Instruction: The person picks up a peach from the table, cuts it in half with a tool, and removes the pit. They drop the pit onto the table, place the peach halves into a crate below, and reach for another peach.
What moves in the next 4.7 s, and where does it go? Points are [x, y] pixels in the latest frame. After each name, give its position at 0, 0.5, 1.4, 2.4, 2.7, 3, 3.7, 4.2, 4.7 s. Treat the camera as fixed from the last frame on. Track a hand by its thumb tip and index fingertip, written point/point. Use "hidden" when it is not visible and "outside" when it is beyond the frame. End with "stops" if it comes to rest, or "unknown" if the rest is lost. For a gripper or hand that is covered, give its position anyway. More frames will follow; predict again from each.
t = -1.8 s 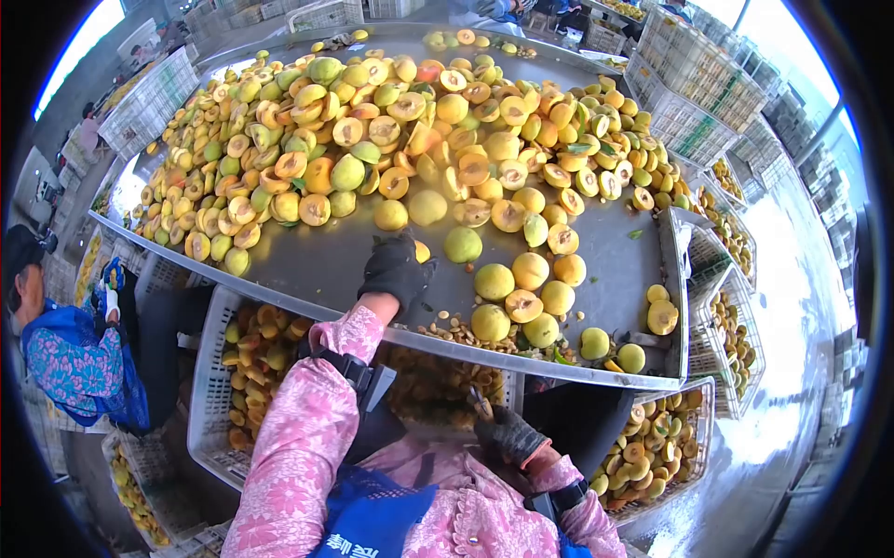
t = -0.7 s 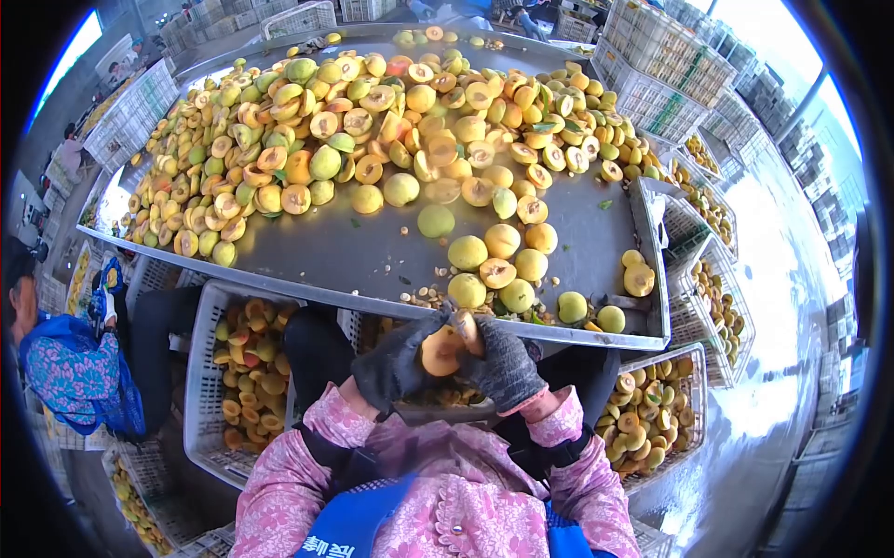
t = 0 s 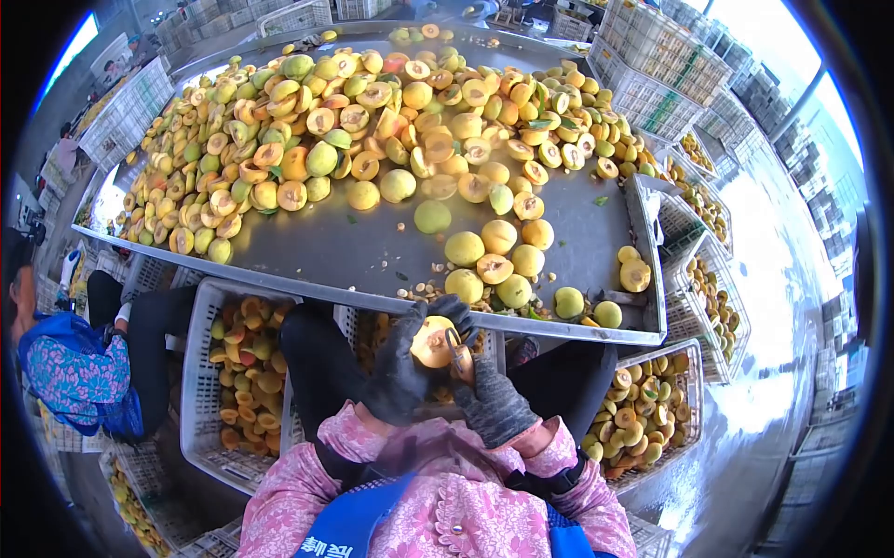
wooden-handled pitting tool: [460, 359] [449, 361] [437, 373] [449, 394] [453, 389] [464, 387] [470, 350] [464, 350] [455, 363]
yellow peach half: [434, 342] [436, 344] [434, 352] [261, 332] hidden hidden hidden hidden hidden
yellow peach half: [464, 248] [464, 248] [464, 248] [464, 248] [464, 248] [478, 244] [438, 321] [450, 338] [448, 340]
left hand: [414, 308]/[452, 303] [415, 316]/[450, 314] [431, 328]/[450, 333] [263, 308]/[265, 301] [330, 273]/[321, 253] [475, 258]/[489, 227] [431, 291]/[458, 283] [435, 312]/[464, 305] [446, 335]/[445, 314]
right hand: [454, 387]/[453, 363] [442, 393]/[432, 375] [436, 396]/[426, 388] [447, 405]/[446, 394] [452, 402]/[452, 390] [461, 401]/[462, 385] [467, 385]/[457, 367] [447, 381]/[450, 334] [449, 395]/[448, 373]

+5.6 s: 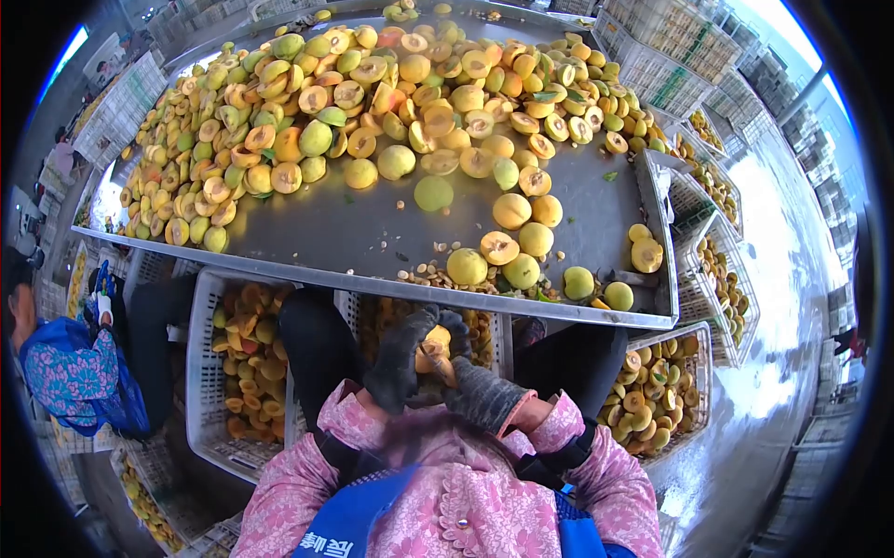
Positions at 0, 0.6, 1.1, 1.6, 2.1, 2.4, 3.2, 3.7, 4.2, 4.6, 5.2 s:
wooden-handled pitting tool: [441, 367] [459, 365] [470, 364] [544, 326] [526, 301] [515, 306] [480, 340] [468, 339] [456, 352] [449, 353] [445, 355]
orange-yellow peach half: [499, 248] [499, 248] [499, 248] [498, 246] [492, 315] [488, 321] [457, 320] [456, 321] [451, 328] [445, 330] [441, 332]
left hand: [433, 334]/[444, 321] [414, 318]/[420, 308] [448, 240]/[442, 215] [507, 247]/[505, 229] [496, 296]/[506, 283] [490, 314]/[503, 293] [442, 286]/[478, 278] [435, 288]/[471, 281] [449, 314]/[461, 308] stops
right hand: [441, 397]/[446, 379] [459, 394]/[440, 374] [468, 393]/[469, 374] [527, 343]/[527, 332] [498, 316]/[507, 312] [489, 321]/[496, 319] [467, 371]/[476, 344] [452, 370]/[446, 340] [450, 379]/[456, 363] [443, 386]/[452, 364] [435, 380]/[437, 370]

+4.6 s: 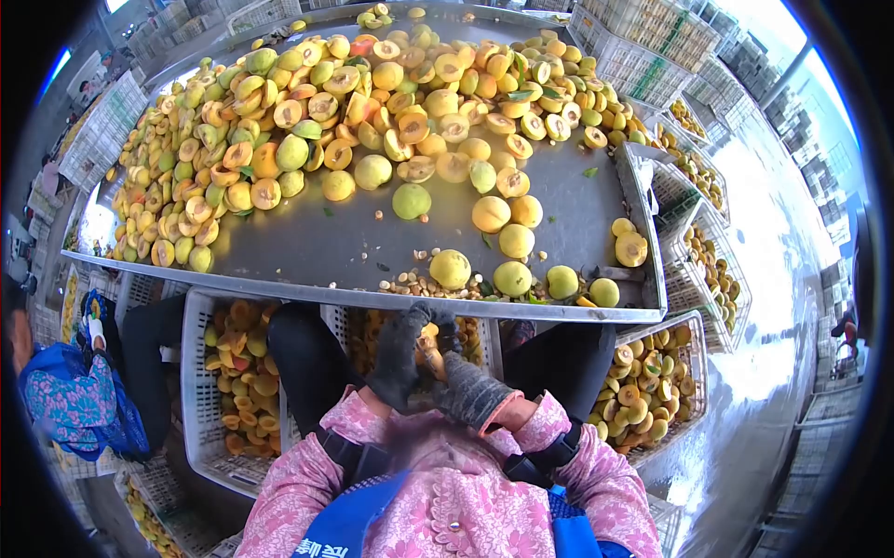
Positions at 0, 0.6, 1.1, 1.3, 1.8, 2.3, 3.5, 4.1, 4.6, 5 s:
wooden-handled pitting tool: [434, 361] [430, 363] [425, 372] [422, 367] [449, 364] [454, 376] [481, 324] [456, 356] [450, 352] [439, 356]
orange-yellow peach half: [427, 339] [423, 339] [425, 345] [423, 343] [356, 347] hidden hidden hidden hidden hidden
pale yellow peach half: [450, 269] [450, 269] [450, 269] [450, 269] [450, 269] [450, 269] [445, 335] [429, 339] stops
left hand: [434, 330]/[444, 320] [432, 329]/[440, 320] [429, 327]/[442, 328] [427, 331]/[436, 323] [362, 330]/[370, 320] [418, 278]/[413, 248] [457, 356]/[458, 317] [415, 306]/[443, 294] [407, 311]/[441, 297] [406, 313]/[436, 304]
right hand: [430, 394]/[438, 372] [422, 389]/[423, 378] [416, 396]/[415, 390] [416, 394]/[410, 388] [438, 390]/[438, 378] [458, 401]/[464, 383] [461, 354]/[476, 318] [450, 388]/[459, 363] [433, 369]/[429, 350] [430, 387]/[429, 360]

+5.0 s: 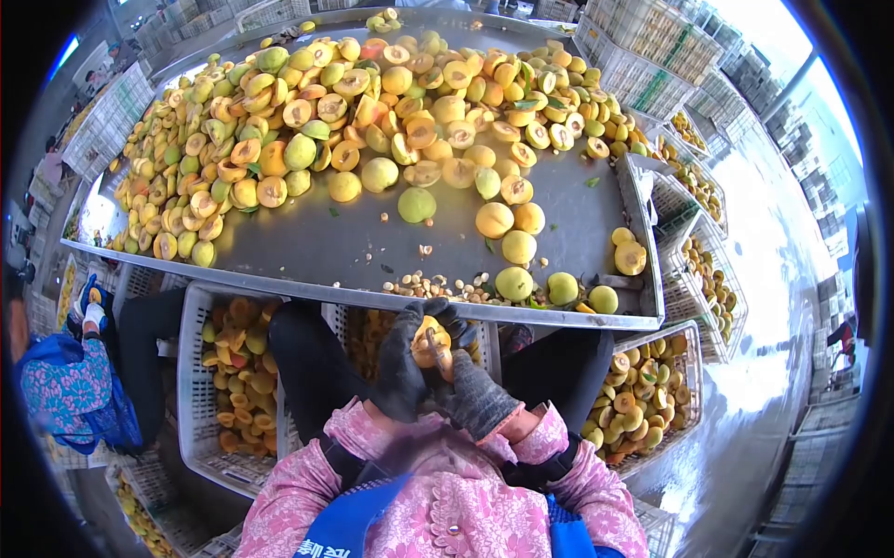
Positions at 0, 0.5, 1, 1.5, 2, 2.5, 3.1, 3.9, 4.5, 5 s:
wooden-handled pitting tool: [441, 357] [433, 366] [426, 366] [418, 365] [416, 370] [441, 376] [463, 364] [487, 355] [493, 339] [465, 366]
yellow-orange peach half: [493, 219] [493, 219] [493, 219] [493, 219] [493, 219] [493, 219] [506, 219] [446, 319] [449, 349] [442, 350]
left hand: [411, 313]/[441, 306] [429, 342]/[434, 326] [428, 342]/[435, 327] [401, 319]/[426, 321] [412, 323]/[434, 329] [258, 310]/[250, 304] [513, 230]/[517, 205] [470, 329]/[471, 293] [469, 365]/[470, 322] [446, 335]/[455, 310]
right hand: [432, 387]/[432, 360] [429, 395]/[435, 377] [419, 394]/[420, 384] [416, 383]/[406, 378] [419, 402]/[406, 393] [440, 396]/[440, 390] [456, 385]/[454, 379] [480, 389]/[479, 361] [478, 374]/[487, 339] [460, 399]/[469, 381]

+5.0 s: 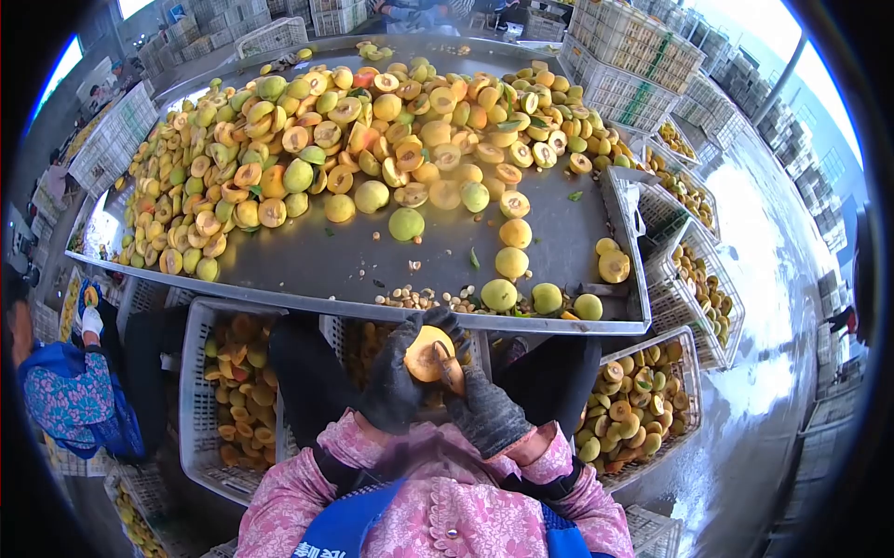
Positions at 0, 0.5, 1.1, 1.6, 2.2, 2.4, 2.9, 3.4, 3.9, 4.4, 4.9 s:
wooden-handled pitting tool: [448, 368] [437, 369] [427, 370] [413, 373] [409, 372] [406, 370] [400, 368] [401, 374] [413, 383] [436, 373] [462, 385]
yellow-orange peach half: [427, 354] [428, 354] [418, 356] [407, 354] [405, 355] [401, 352] [395, 346] [411, 363] [420, 364] [275, 366] hidden
left hand: [430, 338]/[438, 317] [414, 333]/[436, 323] [425, 351]/[422, 332] [402, 335]/[404, 328] [396, 335]/[402, 328] [393, 330]/[398, 329] [391, 327]/[388, 322] [399, 350]/[408, 341] [415, 359]/[422, 343] [264, 349]/[273, 340] [386, 224]/[376, 209]
right hand: [444, 399]/[453, 383] [430, 399]/[427, 374] [426, 397]/[430, 385] [407, 396]/[416, 381] [410, 390]/[416, 377] [407, 390]/[413, 377] [398, 387]/[400, 381] [406, 409]/[393, 395] [413, 408]/[404, 398] [442, 406]/[440, 397] [451, 405]/[448, 391]

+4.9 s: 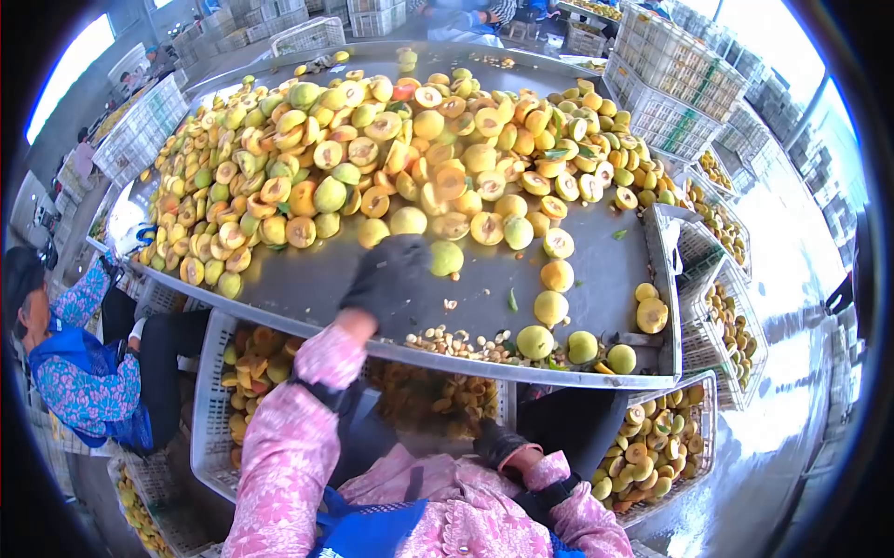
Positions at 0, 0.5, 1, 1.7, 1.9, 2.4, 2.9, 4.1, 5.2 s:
wooden-handled pitting tool: [486, 424] [494, 409] [480, 393] [465, 399] [459, 409] [455, 418] [453, 420] [557, 410] [541, 417]
green peach half: [444, 258] [435, 296] [455, 375] [460, 383] [462, 388] [460, 388] [272, 350] hidden hidden
yellow-green peach half: [535, 342] [535, 342] [535, 342] [535, 342] [535, 342] [535, 342] [535, 342] [535, 342] [474, 331]
left hand: [424, 265]/[414, 246] [434, 279]/[459, 275] [471, 372]/[479, 349] [453, 364]/[474, 352] [469, 390]/[477, 370] [449, 365]/[469, 360] [266, 328]/[271, 321] [538, 323]/[532, 316] [500, 362]/[503, 327]
right hand: [473, 444]/[471, 428] [490, 436]/[487, 418] [477, 426]/[467, 412] [454, 435]/[443, 410] [454, 436]/[452, 414] [458, 445]/[440, 429] [457, 440]/[457, 435] [544, 432]/[543, 413] [525, 441]/[522, 413]

